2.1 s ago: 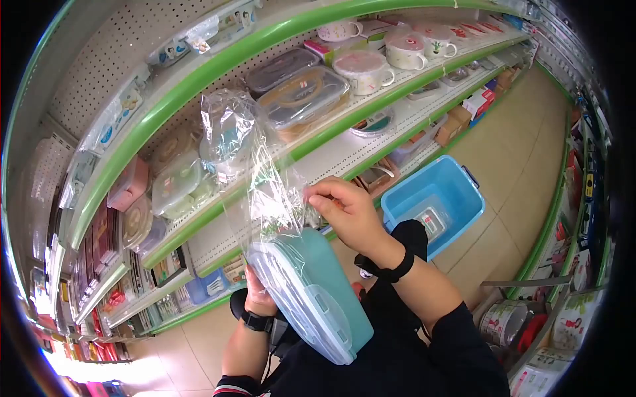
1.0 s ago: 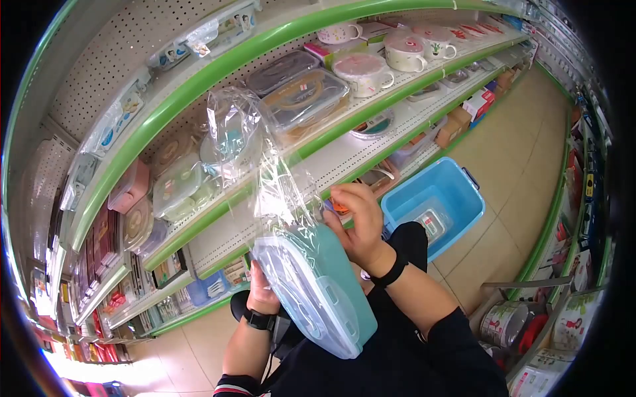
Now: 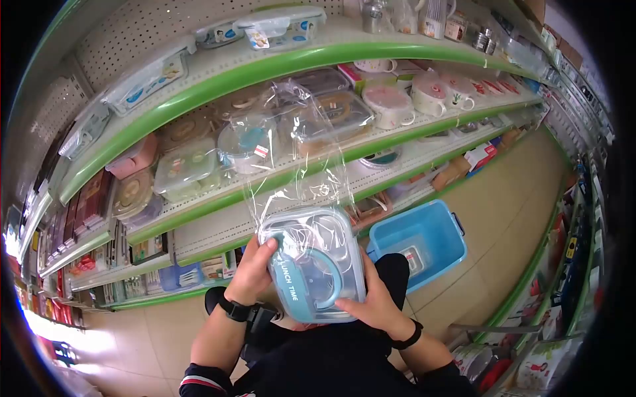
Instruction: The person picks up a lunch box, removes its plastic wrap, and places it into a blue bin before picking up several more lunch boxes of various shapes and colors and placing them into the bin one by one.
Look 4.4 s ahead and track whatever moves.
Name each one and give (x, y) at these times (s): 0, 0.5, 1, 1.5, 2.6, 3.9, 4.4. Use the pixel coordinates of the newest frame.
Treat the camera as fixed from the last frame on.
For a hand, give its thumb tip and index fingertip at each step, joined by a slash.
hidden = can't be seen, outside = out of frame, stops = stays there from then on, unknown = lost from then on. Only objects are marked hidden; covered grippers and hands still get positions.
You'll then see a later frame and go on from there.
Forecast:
teal rectangular lunch box in clear plastic wrap: (313, 266) (311, 258) (306, 261) (301, 264) (296, 214) (271, 129) (264, 130)
left hand: (273, 241)/(286, 225) (279, 259)/(286, 231) (272, 262)/(279, 231) (253, 235)/(261, 216) (260, 219)/(276, 213) (260, 154)/(269, 162) (246, 152)/(257, 163)
right hand: (336, 303)/(358, 248) (335, 290)/(351, 246) (334, 291)/(349, 240) (325, 296)/(343, 244) (329, 282)/(353, 224) (299, 164)/(336, 140) (294, 165)/(315, 129)

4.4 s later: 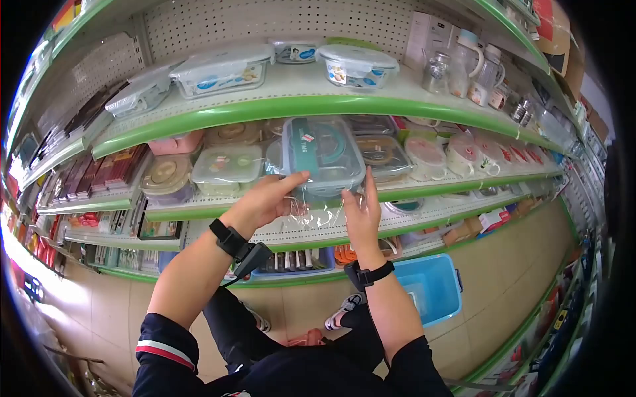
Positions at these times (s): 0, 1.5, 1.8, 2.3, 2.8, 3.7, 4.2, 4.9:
teal rectangular lunch box in clear plastic wrap: (322, 157) (379, 253) (407, 273) (435, 303) (425, 299) (414, 298) (407, 301) (408, 299)
left hand: (303, 173)/(306, 184) (353, 285)/(346, 259) (389, 298)/(385, 284) (406, 303)/(397, 283) (331, 200)/(343, 182) (328, 206)/(343, 189) (322, 211)/(336, 190) (281, 220)/(287, 196)
right hand: (341, 195)/(365, 168) (411, 264)/(404, 251) (434, 303)/(421, 296) (442, 322)/(437, 321) (429, 306)/(423, 311) (415, 308)/(409, 311) (405, 312)/(400, 315) (419, 281)/(427, 278)

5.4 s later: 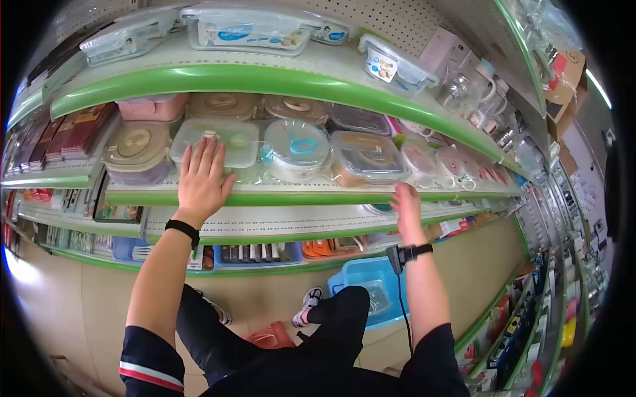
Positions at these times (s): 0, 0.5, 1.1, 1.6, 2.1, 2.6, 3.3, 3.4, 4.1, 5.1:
orange rectangular lunch box with clear lid: (368, 159) (367, 157) (367, 160) (391, 177) (421, 236) (424, 273) (388, 308) (387, 310) (378, 281) (362, 277)
left hand: (231, 174)/(221, 144) (229, 174)/(220, 144) (229, 174)/(221, 145) (229, 173)/(221, 145) (228, 172)/(224, 144) (229, 169)/(226, 144) (220, 165)/(218, 142) (221, 165)/(219, 142) (219, 165)/(209, 139) (206, 162)/(189, 137)
right hand: (401, 185)/(400, 184) (397, 162)/(398, 171) (408, 162)/(399, 171) (435, 191)/(420, 190) (453, 256)/(439, 243) (450, 288)/(441, 282) (408, 308)/(404, 310) (406, 309)/(402, 311) (398, 280)/(393, 285) (374, 268)/(380, 275)

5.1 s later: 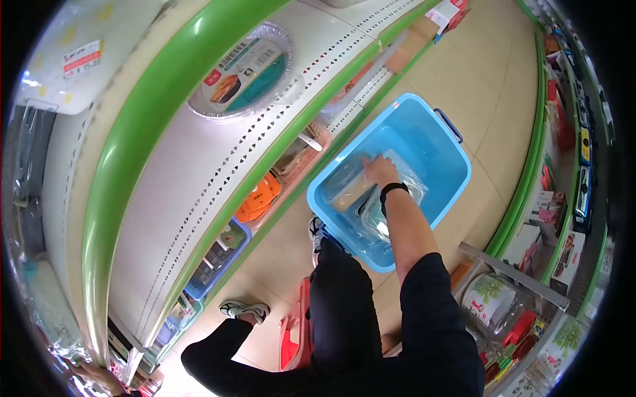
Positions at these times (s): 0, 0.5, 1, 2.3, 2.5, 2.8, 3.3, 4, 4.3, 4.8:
round white lunch box with blue lid: (52, 303) (52, 303) (52, 303) (43, 302) hidden hidden (396, 313) (392, 198) (371, 186) (357, 189)
right hand: (363, 159)/(381, 158) (378, 183)/(393, 173) (195, 392)/(177, 372) unknown

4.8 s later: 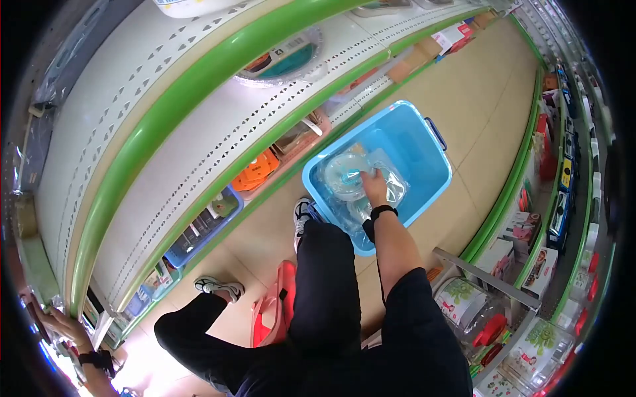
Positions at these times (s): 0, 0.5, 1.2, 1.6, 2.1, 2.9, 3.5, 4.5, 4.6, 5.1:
light green rectangular lunch box with clear lid: (38, 270) (38, 270) (38, 270) (39, 277) (25, 260) (406, 218) (380, 222) (382, 217) (383, 224) (383, 224)
right hand: (361, 172)/(375, 169) (380, 179)/(394, 177) unknown

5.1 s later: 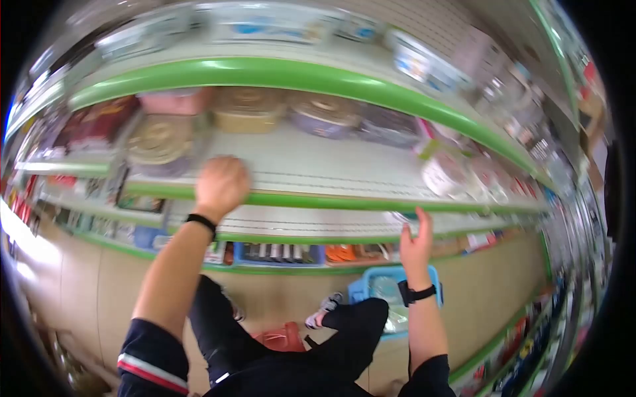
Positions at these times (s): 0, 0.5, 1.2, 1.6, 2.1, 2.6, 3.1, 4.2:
purple oval lunch box with tan lid: (162, 146) (162, 146) (162, 145) (180, 145) (248, 159) (274, 167) (317, 194) (422, 314)
left hand: (241, 173)/(237, 175) (242, 172)/(235, 173) (172, 167)/(159, 135) (181, 160)/(172, 132) (257, 190)/(249, 154) (290, 211)/(287, 179) (283, 238)/(285, 203) (247, 157)/(246, 141)
right hand: (407, 226)/(417, 210) (319, 166)/(330, 146) (323, 167)/(330, 149) (324, 166)/(330, 150) (325, 168)/(331, 151) (341, 178)/(339, 182) (357, 211)/(332, 203) (435, 318)/(428, 319)

